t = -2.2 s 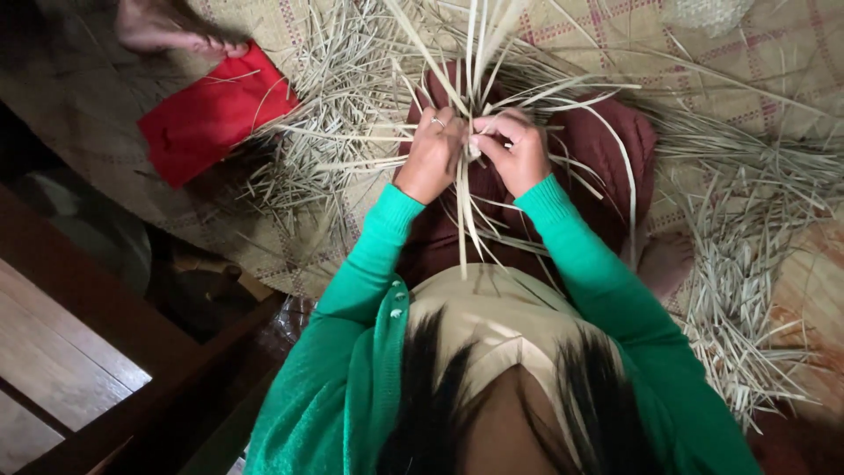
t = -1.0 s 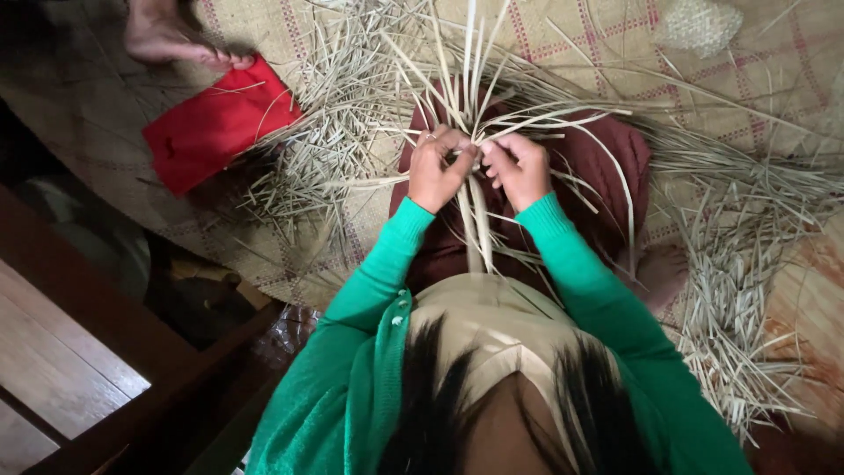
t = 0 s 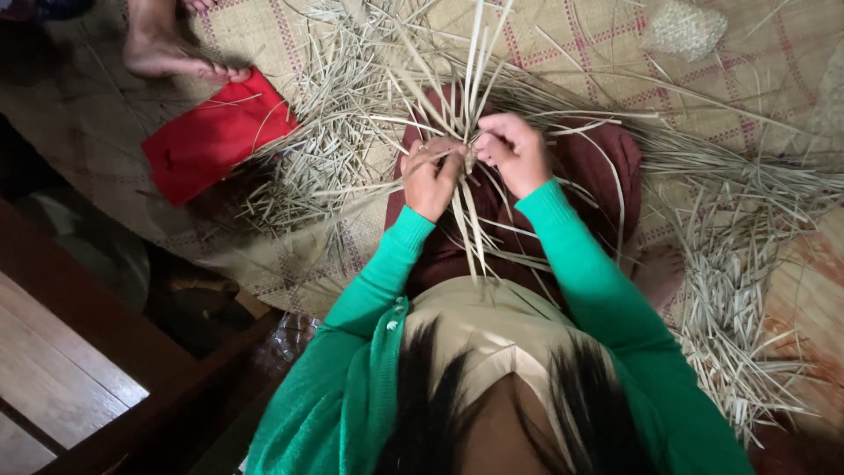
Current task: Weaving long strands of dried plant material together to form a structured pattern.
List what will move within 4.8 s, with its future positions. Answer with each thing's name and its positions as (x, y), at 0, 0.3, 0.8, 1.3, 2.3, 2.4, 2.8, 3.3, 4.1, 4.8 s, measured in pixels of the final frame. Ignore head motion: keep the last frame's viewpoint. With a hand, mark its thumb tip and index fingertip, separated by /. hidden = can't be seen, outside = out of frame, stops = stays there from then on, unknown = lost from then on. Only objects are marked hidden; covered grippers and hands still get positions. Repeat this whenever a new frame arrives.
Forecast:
partly woven bundle of dried plant strands: (470, 153) (469, 151) (464, 150) (469, 151) (450, 150) (451, 150) (453, 156) (460, 163) (444, 165) (460, 157)
left hand: (460, 151)/(464, 155) (460, 153)/(465, 158) (459, 153)/(460, 153) (459, 153)/(464, 160) (416, 173)/(424, 164) (419, 171)/(426, 160) (430, 178)/(427, 166) (435, 179)/(439, 168) (425, 171)/(429, 168) (421, 175)/(426, 171)
right hand: (486, 136)/(482, 126) (477, 137)/(482, 134) (473, 166)/(464, 167) (445, 180)/(475, 121) (484, 157)/(471, 150) (481, 148)/(468, 142) (465, 141)/(472, 159) (476, 171)/(472, 174) (463, 173)/(471, 170) (464, 127)/(451, 130)

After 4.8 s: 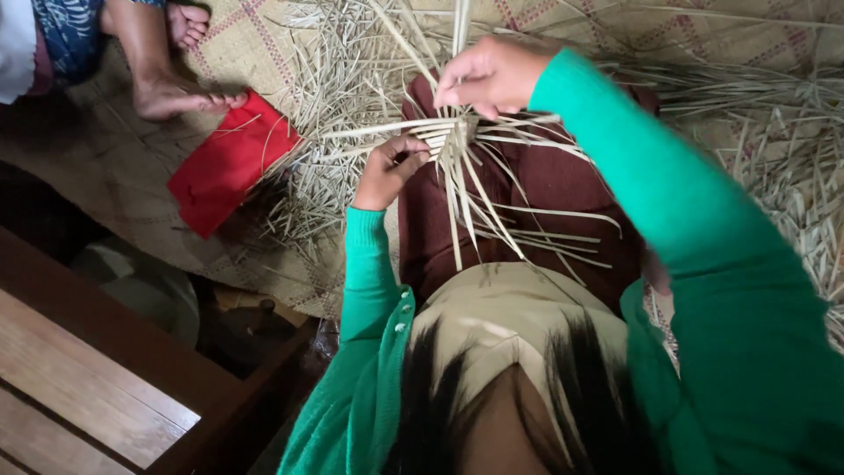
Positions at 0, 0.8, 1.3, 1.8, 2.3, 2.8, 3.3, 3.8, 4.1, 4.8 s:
left hand: (423, 160)/(428, 155) (432, 136)/(442, 132) (437, 164)/(438, 160) (458, 165)/(454, 156) (460, 165)/(451, 154) (460, 159)/(454, 153) (465, 154)/(463, 153) (454, 148)/(459, 149) (465, 151)/(460, 155) (466, 147)/(459, 155)
right hand: (450, 103)/(439, 108) (460, 186)/(468, 159) (482, 174)/(469, 156) (472, 176)/(473, 156) (472, 170)/(464, 158) (460, 155)/(450, 159) (465, 134)/(460, 133) (455, 169)/(459, 176) (482, 140)/(470, 139) (482, 141)/(479, 135)

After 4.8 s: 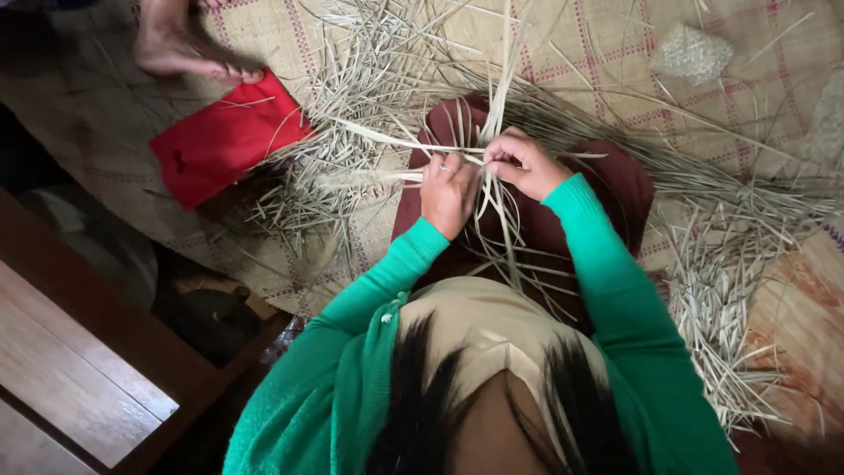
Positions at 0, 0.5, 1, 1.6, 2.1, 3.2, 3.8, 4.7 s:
partly woven bundle of dried plant strands: (484, 160) (484, 159) (477, 154) (481, 156) (488, 139) (481, 157) (490, 156) (499, 164)
left hand: (484, 168)/(475, 175) (477, 160)/(474, 167) (478, 174)/(470, 172) (439, 139)/(451, 118) (497, 188)/(507, 169) (473, 161)/(477, 166) (480, 172)/(480, 170) (489, 177)/(486, 176)
right hand: (492, 168)/(491, 163) (482, 178)/(486, 157) (477, 169)/(480, 161) (480, 174)/(469, 147) (478, 155)/(485, 140) (478, 170)/(472, 174) (492, 170)/(493, 178) (487, 195)/(503, 190)

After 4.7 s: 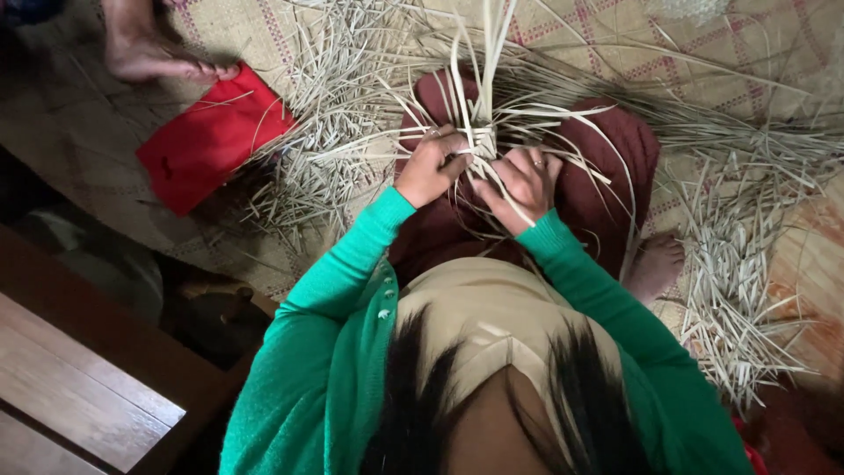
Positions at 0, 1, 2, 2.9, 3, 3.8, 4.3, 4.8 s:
left hand: (472, 160)/(468, 160) (483, 162)/(473, 166) (473, 154)/(474, 155) (474, 152)/(469, 156) (474, 152)/(467, 157) (466, 142)/(461, 148) (468, 145)/(464, 149) (224, 67)/(213, 57)
right hand: (472, 179)/(489, 172) (495, 144)/(488, 144) (476, 150)/(474, 139) (485, 145)/(477, 142) (483, 145)/(475, 140) (472, 144)/(474, 136) (451, 173)/(451, 164) (463, 169)/(472, 165)

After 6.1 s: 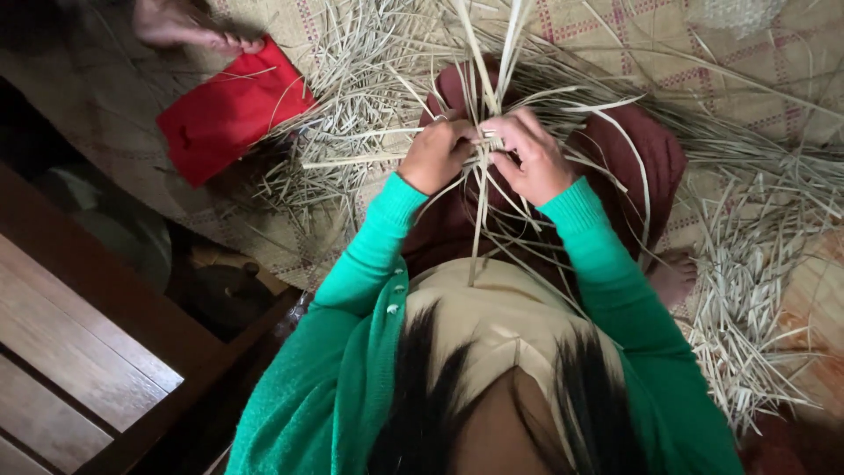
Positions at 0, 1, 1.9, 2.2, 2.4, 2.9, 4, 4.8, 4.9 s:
right hand: (492, 155)/(481, 124) (493, 144)/(486, 141) (488, 145)/(486, 147) (489, 163)/(485, 160) (492, 164)/(485, 149) (498, 164)/(492, 150) (501, 139)/(494, 133) (504, 157)/(505, 148) (498, 159)/(499, 147)

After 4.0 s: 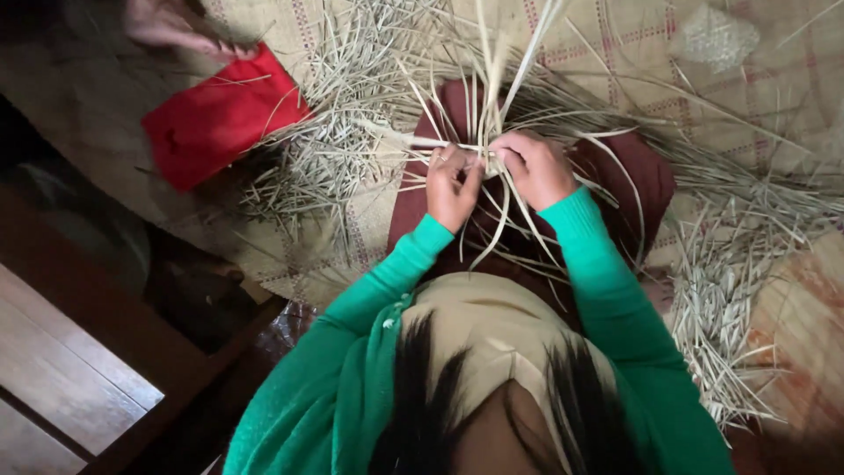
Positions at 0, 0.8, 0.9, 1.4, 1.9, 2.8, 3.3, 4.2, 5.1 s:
right hand: (498, 154)/(491, 148) (499, 171)/(501, 163) (494, 173)/(496, 162) (557, 167)/(559, 135) (491, 170)/(489, 161) (473, 181)/(466, 177) (495, 188)/(496, 186) (492, 165)/(486, 158) (516, 169)/(526, 168)

